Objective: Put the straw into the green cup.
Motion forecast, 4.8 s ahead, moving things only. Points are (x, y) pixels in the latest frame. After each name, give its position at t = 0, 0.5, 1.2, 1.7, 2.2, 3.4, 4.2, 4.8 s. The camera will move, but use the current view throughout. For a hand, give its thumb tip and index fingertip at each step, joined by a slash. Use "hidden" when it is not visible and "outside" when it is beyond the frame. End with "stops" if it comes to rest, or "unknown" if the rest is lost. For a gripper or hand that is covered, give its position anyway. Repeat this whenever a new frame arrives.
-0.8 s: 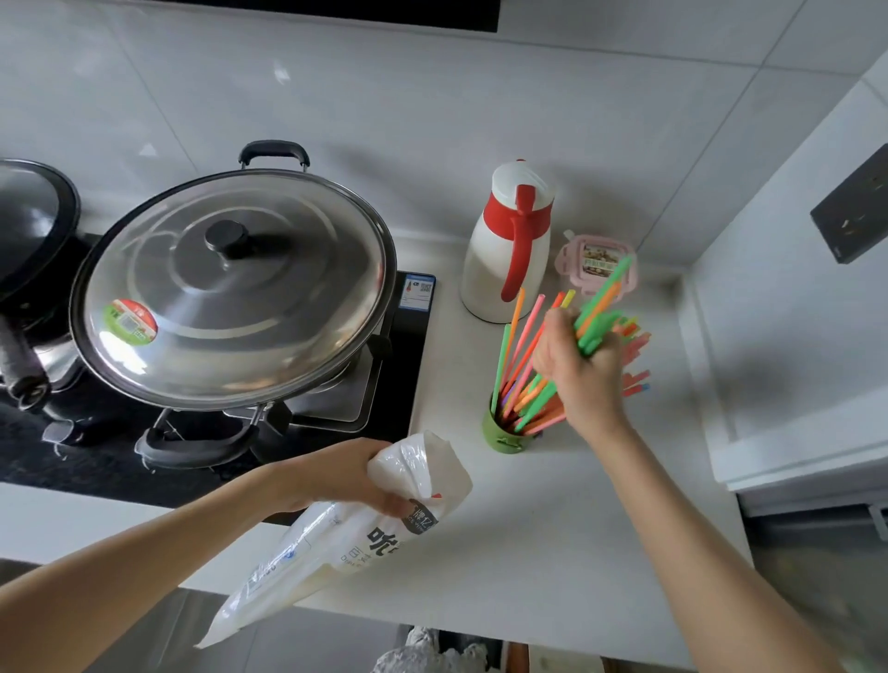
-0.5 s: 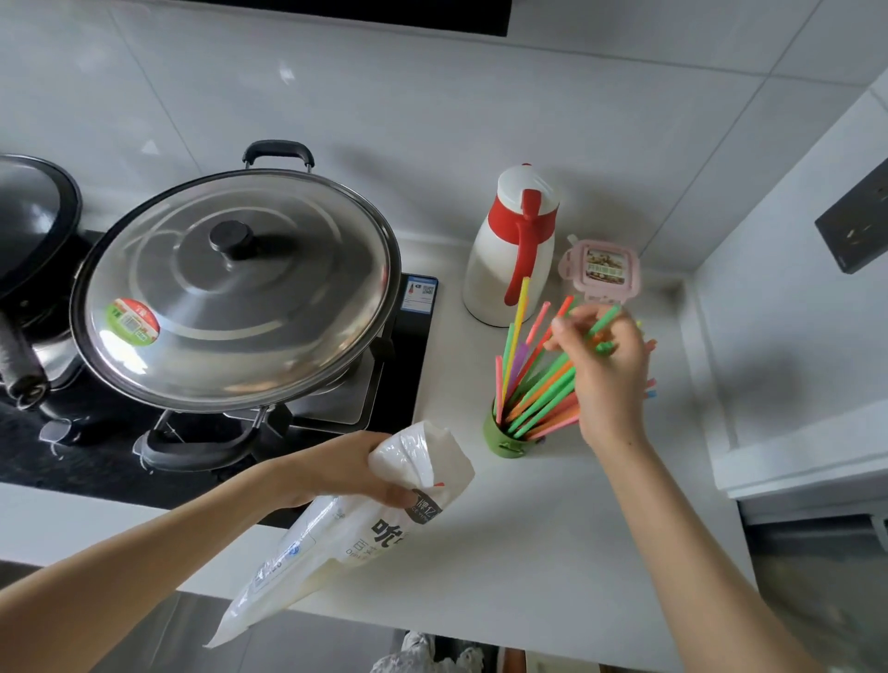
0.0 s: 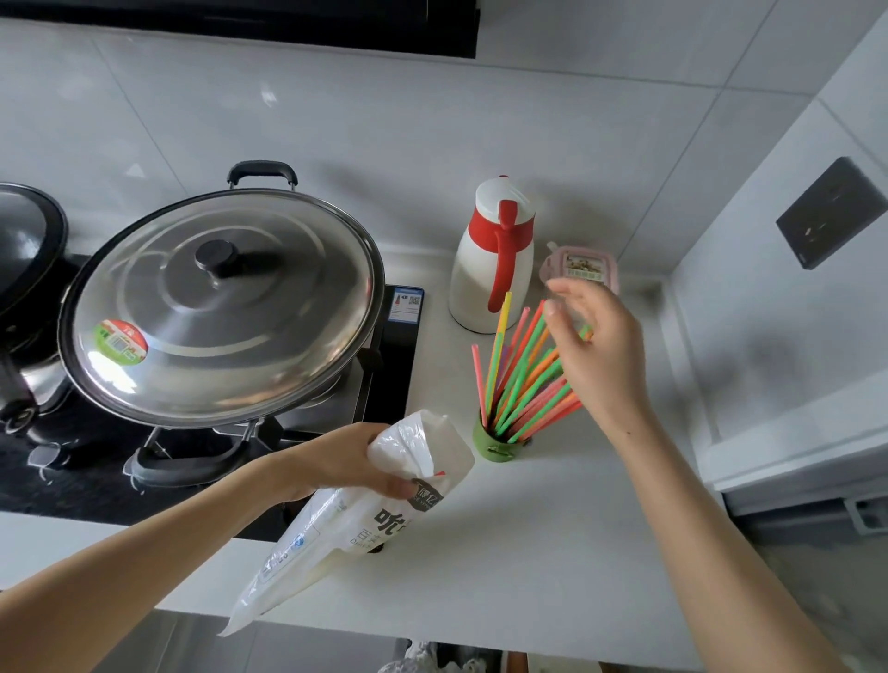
white plastic straw wrapper: (354, 516) (325, 528) (454, 492) (320, 578) (260, 651) (340, 575) (353, 528) (393, 501)
bunch of yellow, orange and blue straws: hidden hidden hidden (262, 623) (250, 632) (576, 450) (525, 391) (518, 386)
left hand: (418, 496)/(423, 468) (425, 516)/(421, 465) (460, 542)/(475, 412) (402, 560)/(434, 469) (398, 581)/(403, 570) (394, 570)/(413, 518) (389, 531)/(402, 474) (418, 500)/(425, 462)
right hand: (548, 301)/(545, 284) (472, 456)/(431, 474) (484, 476)/(469, 465) (489, 438)/(458, 448) (422, 502)/(407, 493) (596, 387)/(591, 437) (520, 327)/(523, 344) (471, 393)/(488, 341)

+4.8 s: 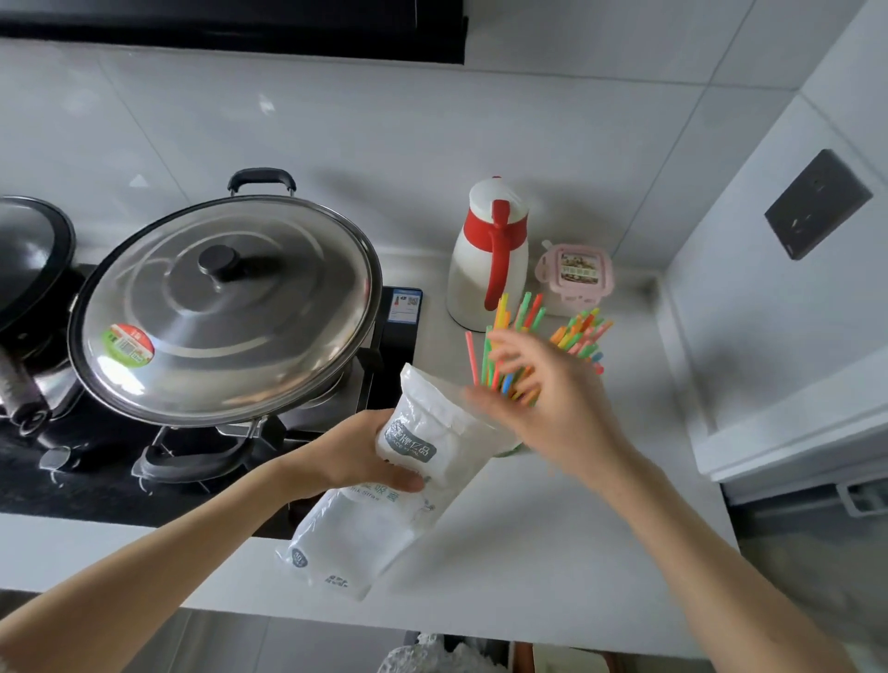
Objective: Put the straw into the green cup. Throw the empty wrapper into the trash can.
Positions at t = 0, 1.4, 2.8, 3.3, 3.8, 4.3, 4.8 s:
white plastic straw wrapper: (393, 493) outside outside (549, 657) (550, 660) (542, 657) (549, 642)
cream trash can swing lid: (570, 660) (570, 660) outside outside outside outside outside
left hand: (417, 491)/(423, 455) outside outside outside outside outside outside/(544, 670)
right hand: (463, 384)/(480, 335) outside (595, 659)/(596, 672) (563, 658)/(564, 661) (576, 671)/(566, 659) (560, 662)/(560, 662) (579, 661)/(575, 655)

